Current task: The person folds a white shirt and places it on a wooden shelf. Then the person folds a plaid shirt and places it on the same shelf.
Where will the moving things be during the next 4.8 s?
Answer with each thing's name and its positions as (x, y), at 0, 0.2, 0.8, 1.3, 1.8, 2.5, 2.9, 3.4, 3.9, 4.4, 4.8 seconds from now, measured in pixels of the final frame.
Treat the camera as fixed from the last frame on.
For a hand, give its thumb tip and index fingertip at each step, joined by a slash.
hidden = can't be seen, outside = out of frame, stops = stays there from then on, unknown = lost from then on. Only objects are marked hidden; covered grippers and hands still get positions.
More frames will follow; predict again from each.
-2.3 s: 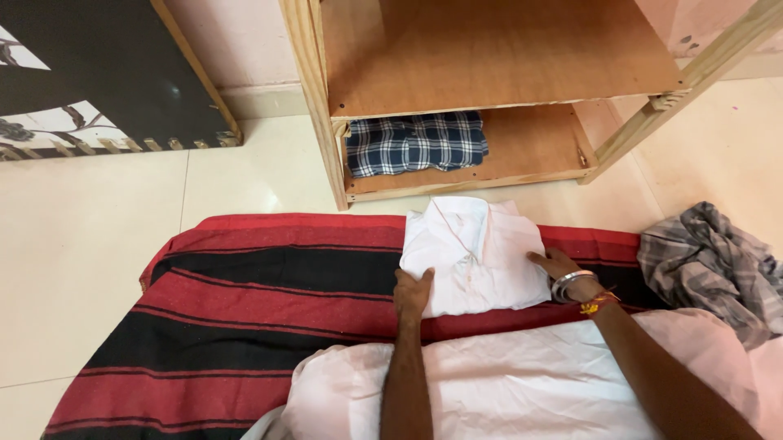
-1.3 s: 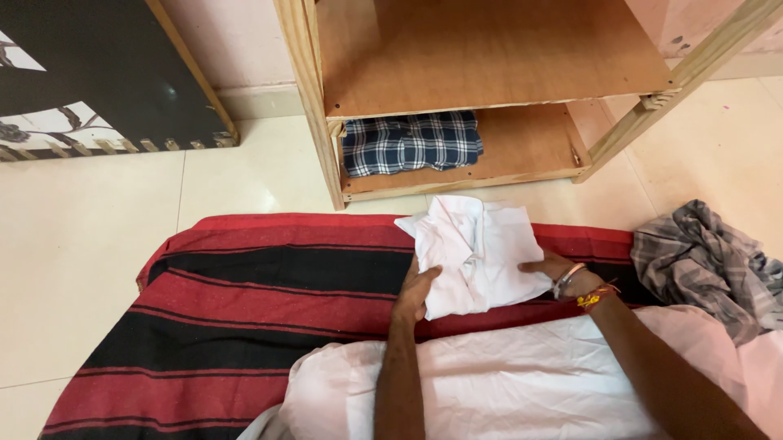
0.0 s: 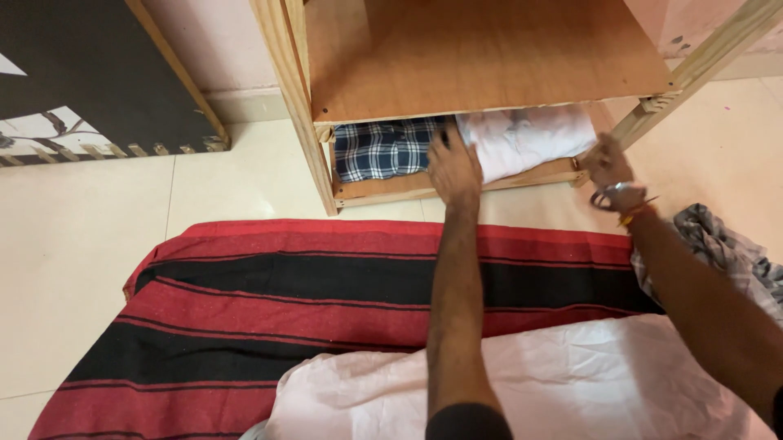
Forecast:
grey plaid shirt: (716, 259) (716, 259) (716, 259) (716, 259) (716, 259) (716, 259) (716, 259) (712, 273) (723, 273) (643, 210) (499, 264)
left hand: (477, 147)/(450, 124) (496, 191)/(487, 160) (496, 216)/(479, 173) (494, 162)/(471, 147) (497, 195)/(487, 161) (451, 238)/(430, 200) (391, 249)/(369, 211) (399, 274)/(370, 240) (404, 276)/(376, 250) (415, 276)/(392, 250) (392, 271)/(385, 260)
right hand: (583, 153)/(594, 133) (551, 179)/(547, 151) (557, 180)/(547, 157) (531, 193)/(539, 170) (526, 184)/(533, 170) (525, 210)/(521, 196) (549, 245)/(547, 222) (668, 267)/(690, 245) (751, 218)/(775, 206) outside (611, 214)/(589, 204)

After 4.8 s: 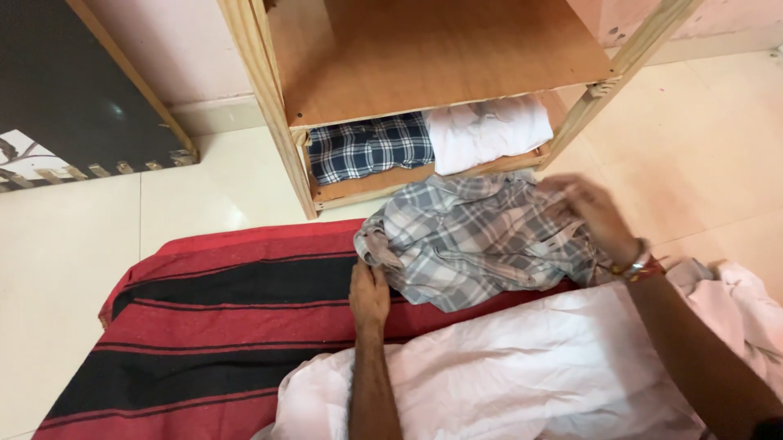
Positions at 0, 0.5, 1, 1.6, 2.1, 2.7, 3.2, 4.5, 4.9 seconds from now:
grey plaid shirt: (477, 238) (495, 244) (472, 251) (477, 250) (482, 251) (591, 228) (492, 316) (456, 167) (450, 169)
left hand: (377, 264)/(370, 255) (395, 260)/(372, 248) (433, 299)/(420, 294) (449, 287)/(441, 288) (473, 264)/(461, 242) (432, 193)/(436, 168) (429, 342)/(423, 332) (387, 281)/(348, 271) (413, 292)/(405, 281)
right hand: (569, 189)/(550, 183) (509, 272)/(504, 258) (523, 210)/(514, 215) (503, 271)/(501, 267) (497, 288)/(496, 266) (597, 178)/(592, 139) (601, 284)/(566, 269) (516, 263)/(505, 244) (525, 280)/(527, 276)

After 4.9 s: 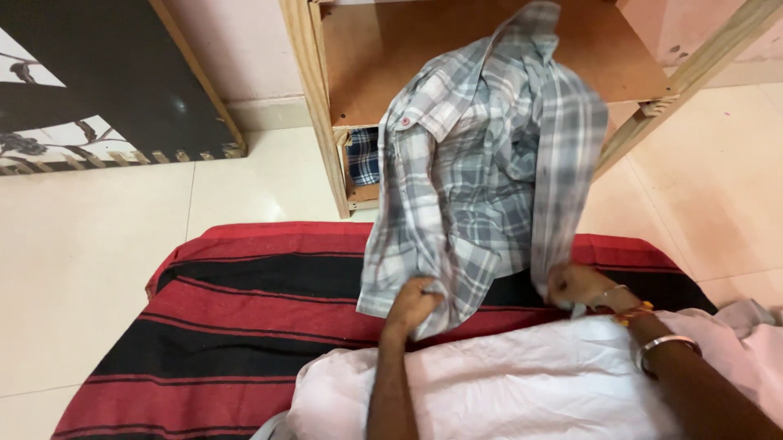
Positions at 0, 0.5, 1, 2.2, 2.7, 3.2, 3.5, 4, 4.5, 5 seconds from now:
grey plaid shirt: (483, 177) (467, 250) (459, 252) (464, 226) (459, 229) (459, 230) (458, 230) stops
left hand: (436, 299)/(429, 286) (425, 265)/(412, 261) (451, 291)/(436, 248) (415, 243)/(396, 233) (470, 344)/(457, 324) (438, 300)/(422, 305) (432, 282)/(422, 283) (414, 253)/(411, 255) (463, 279)/(435, 259) (445, 265)/(436, 259)
right hand: (554, 298)/(557, 295) (549, 261)/(544, 247) (521, 271)/(506, 254) (572, 212)/(566, 200) (531, 305)/(530, 286) (541, 305)/(546, 289) (536, 301)/(533, 284) (543, 275)/(537, 268) (547, 270)/(544, 242) (546, 266)/(539, 261)

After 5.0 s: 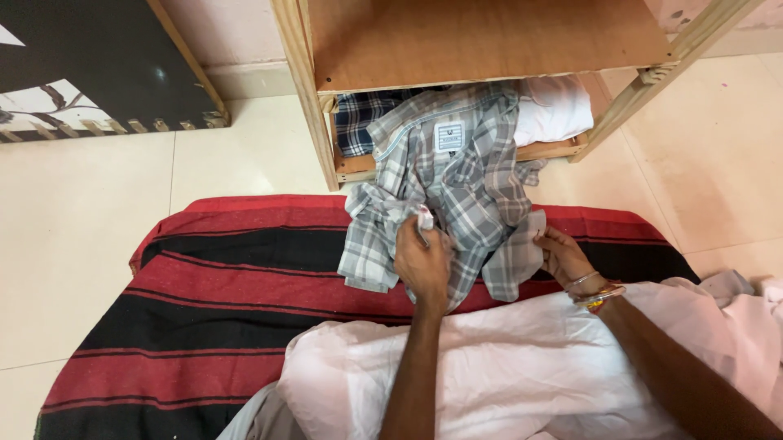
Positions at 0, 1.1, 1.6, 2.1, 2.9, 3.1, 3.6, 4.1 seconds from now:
left hand: (435, 237)/(427, 231) (462, 292)/(450, 273) (443, 258)/(435, 260) (446, 258)/(438, 254) (468, 265)/(463, 258) (481, 267)/(470, 267) (488, 271)/(474, 278) (486, 270)/(475, 271)
right hand: (538, 238)/(531, 233) (531, 241)/(532, 240) (530, 240)/(528, 238) (531, 240)/(528, 241) (520, 259)/(527, 251) (507, 269)/(514, 261) (493, 276)/(500, 268) (493, 282)/(493, 262)

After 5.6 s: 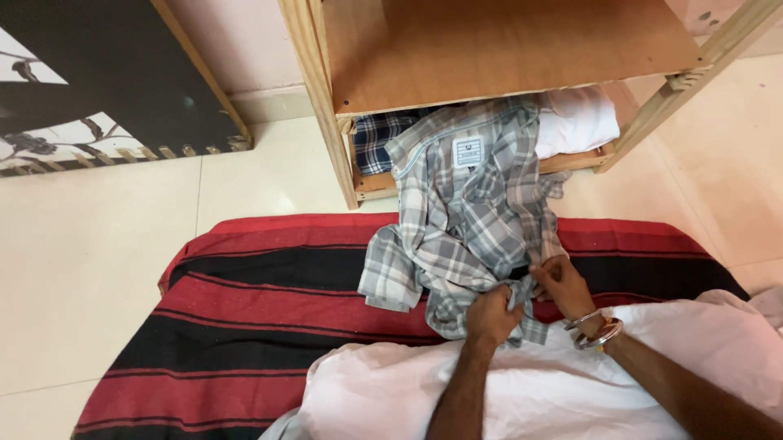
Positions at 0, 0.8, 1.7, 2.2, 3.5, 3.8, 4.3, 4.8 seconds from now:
left hand: (522, 306)/(509, 299) (493, 299)/(493, 282) (514, 278)/(506, 277) (515, 285)/(513, 280) (515, 285)/(503, 275) (513, 287)/(507, 268) (512, 287)/(511, 278) (515, 289)/(510, 280)
right hand: (537, 273)/(541, 272) (538, 275)/(534, 267) (534, 273)/(539, 270) (528, 283)/(534, 272) (519, 290)/(522, 275) (519, 292)/(523, 276) (523, 289)/(528, 276) (529, 288)/(530, 276)

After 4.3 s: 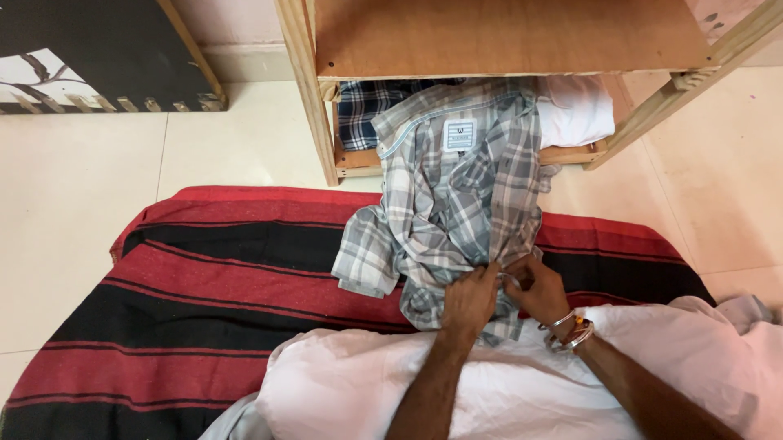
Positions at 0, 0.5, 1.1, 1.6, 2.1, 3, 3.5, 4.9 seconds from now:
left hand: (495, 280)/(495, 271) (499, 283)/(494, 273) (491, 288)/(491, 267) (464, 268)/(462, 283) (484, 261)/(473, 273) (496, 269)/(482, 263) (496, 272)/(480, 264) (509, 306)/(507, 299)
right hand: (506, 283)/(512, 270) (513, 283)/(515, 270) (513, 266)/(520, 256) (521, 264)/(525, 250) (520, 261)/(525, 262) (504, 277)/(511, 267) (501, 287)/(503, 267) (510, 269)/(525, 254)

